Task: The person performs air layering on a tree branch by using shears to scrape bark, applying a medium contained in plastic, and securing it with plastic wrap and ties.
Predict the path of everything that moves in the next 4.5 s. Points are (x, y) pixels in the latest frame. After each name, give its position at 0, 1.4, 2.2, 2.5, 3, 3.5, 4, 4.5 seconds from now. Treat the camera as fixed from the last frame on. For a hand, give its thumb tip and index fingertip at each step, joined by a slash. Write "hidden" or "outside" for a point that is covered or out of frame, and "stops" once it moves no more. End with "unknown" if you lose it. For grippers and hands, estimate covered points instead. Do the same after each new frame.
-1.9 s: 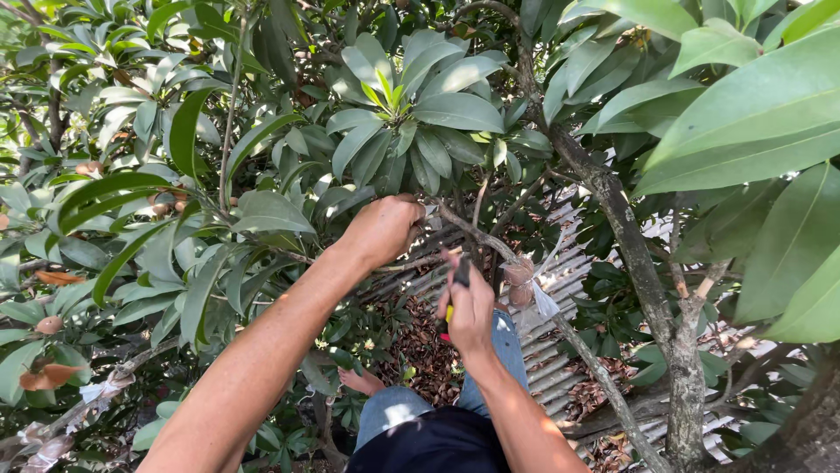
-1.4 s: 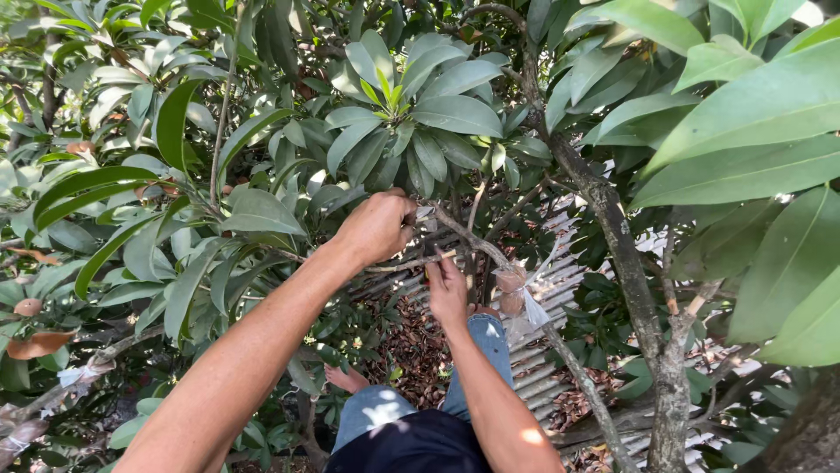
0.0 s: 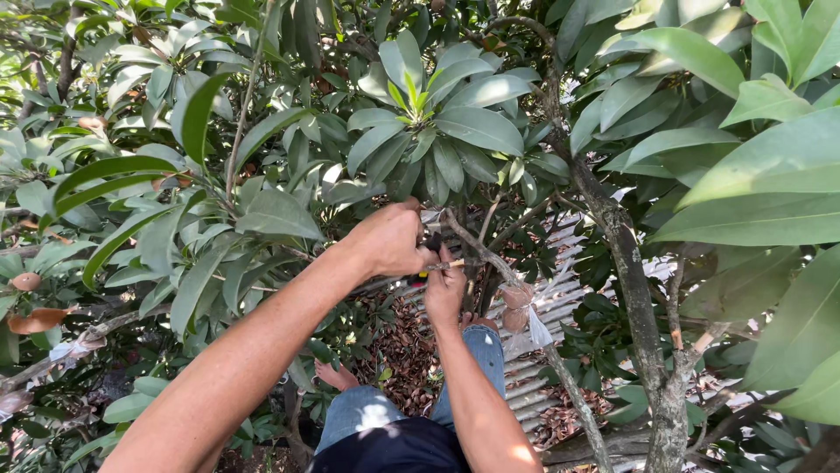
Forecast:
black utility knife with red and yellow accents: (428, 269) (415, 262) (418, 253) (418, 252) (412, 260) (419, 278) (422, 274) (420, 287)
left hand: (427, 256)/(407, 239) (416, 226)/(421, 220) (407, 224)/(411, 220) (408, 223)/(409, 221) (400, 234)/(416, 222) (406, 240)/(423, 226) (420, 227)/(426, 239) (427, 225)/(424, 235)
right hand: (431, 256)/(434, 239) (431, 235)/(435, 234) (428, 229)/(422, 213) (429, 224)/(425, 213) (422, 230)/(419, 218) (430, 240)/(429, 240) (432, 256)/(431, 243) (426, 271)/(423, 262)

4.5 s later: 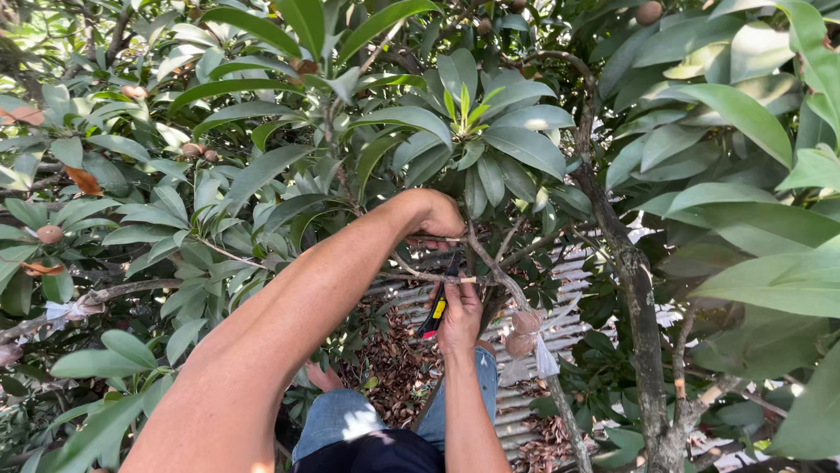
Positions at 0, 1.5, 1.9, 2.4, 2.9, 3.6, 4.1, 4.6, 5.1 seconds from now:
black utility knife with red and yellow accents: (441, 297) hidden (462, 265) (462, 289) (463, 316) (481, 339) (471, 364) (465, 351) (479, 278)
left hand: (459, 238)/(454, 247) (443, 233)/(439, 229) (442, 231)/(438, 223) (457, 231)/(443, 217) (448, 245)/(453, 239) (453, 252)/(458, 242) (456, 248)/(453, 238) (462, 237)/(455, 235) (462, 236)/(455, 232)
right hand: (449, 282)/(447, 274) (473, 291)/(474, 263) (474, 290)/(471, 261) (475, 276)/(474, 249) (459, 323)/(467, 300) (474, 352)/(475, 327) (464, 374)/(462, 351) (464, 369)/(460, 348) (478, 285)/(477, 273)

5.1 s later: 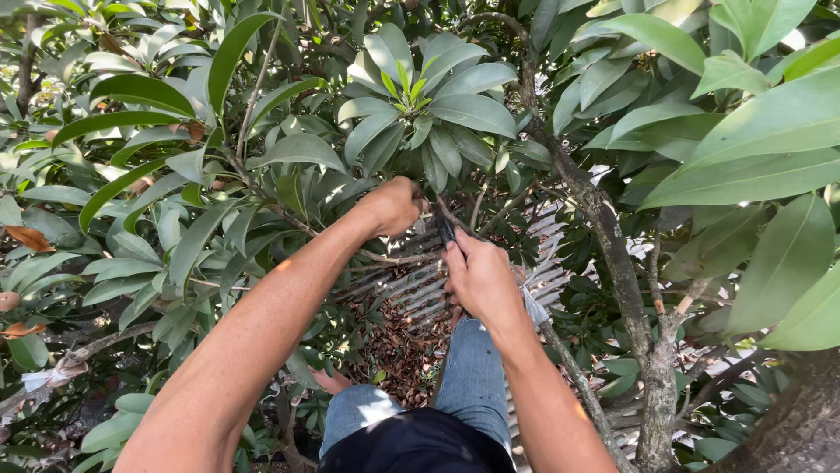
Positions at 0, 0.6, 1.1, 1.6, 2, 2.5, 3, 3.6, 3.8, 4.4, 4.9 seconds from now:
black utility knife with red and yellow accents: (449, 236) (454, 231) (456, 245) (480, 334) (442, 330) (417, 241) (427, 222) (422, 223) (420, 223) (414, 224) (432, 251)
left hand: (426, 204)/(419, 203) (421, 203)/(415, 198) (415, 217)/(421, 212) (410, 216)/(423, 224) (411, 218)/(419, 213) (408, 216)/(414, 210) (409, 208)/(403, 210) (398, 215)/(406, 208) (404, 210)/(406, 206) (404, 217)/(406, 206) (411, 217)/(409, 210)
right hand: (448, 243)/(447, 233) (449, 216)/(462, 236) (469, 255)/(464, 261) (484, 323)/(474, 312) (445, 324)/(440, 316) (413, 247)/(418, 236) (413, 220)/(427, 212) (409, 215)/(415, 202) (411, 213)/(416, 200) (409, 217)/(417, 203) (428, 246)/(429, 230)

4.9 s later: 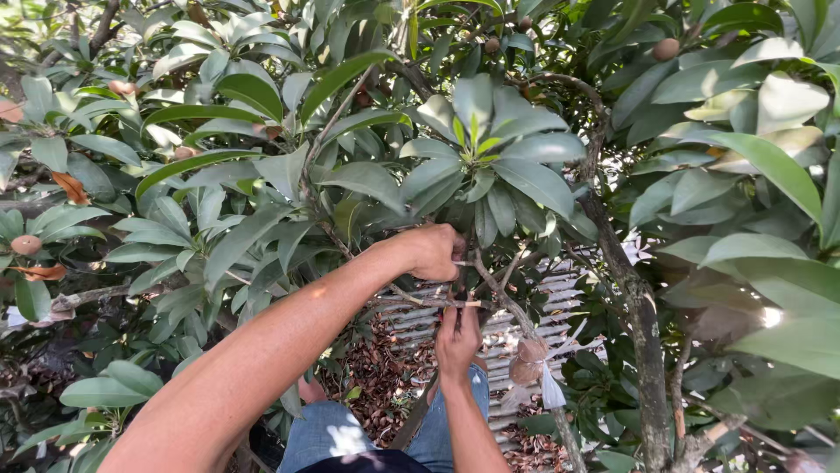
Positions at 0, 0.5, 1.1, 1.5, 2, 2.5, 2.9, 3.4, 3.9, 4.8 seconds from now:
black utility knife with red and yellow accents: (459, 310) (490, 349) hidden hidden hidden hidden hidden (456, 296) (463, 336) (476, 403)
left hand: (451, 272)/(450, 263) (434, 277)/(437, 271) (439, 274)/(443, 270) (438, 274)/(444, 265) (432, 273)/(439, 266) (431, 274)/(438, 267) (428, 276)/(436, 266) (428, 281)/(432, 268) (430, 280)/(436, 269) (452, 271)/(457, 266)
right hand: (456, 304)/(462, 288) (484, 360)/(502, 331) (483, 301)/(485, 299) (476, 292)/(482, 289) (477, 305)/(481, 297) (474, 319)/(481, 321) (467, 320)/(473, 311) (453, 320)/(465, 301) (458, 320)/(471, 298) (475, 388)/(480, 366)

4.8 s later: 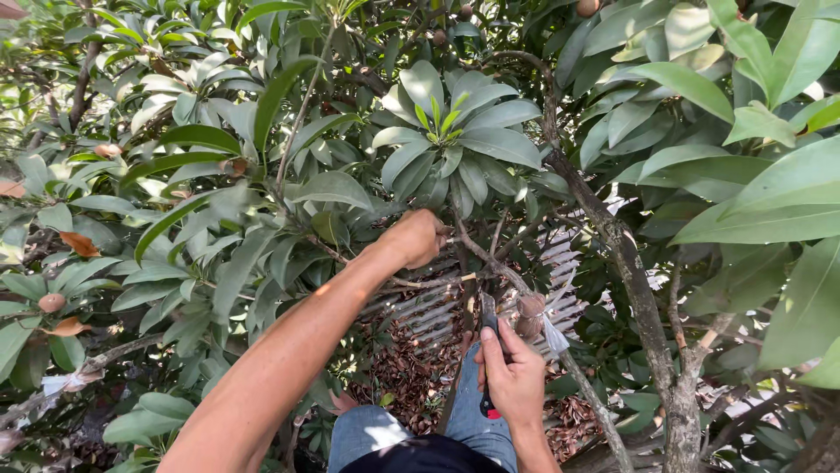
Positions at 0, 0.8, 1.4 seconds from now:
black utility knife with red and yellow accents: (490, 349) (440, 295) (438, 265)
left hand: (440, 242)/(444, 237) (428, 247)/(429, 239) (428, 239)/(425, 239)
right hand: (485, 335)/(486, 316) (451, 277)/(442, 258) (447, 249)/(435, 251)

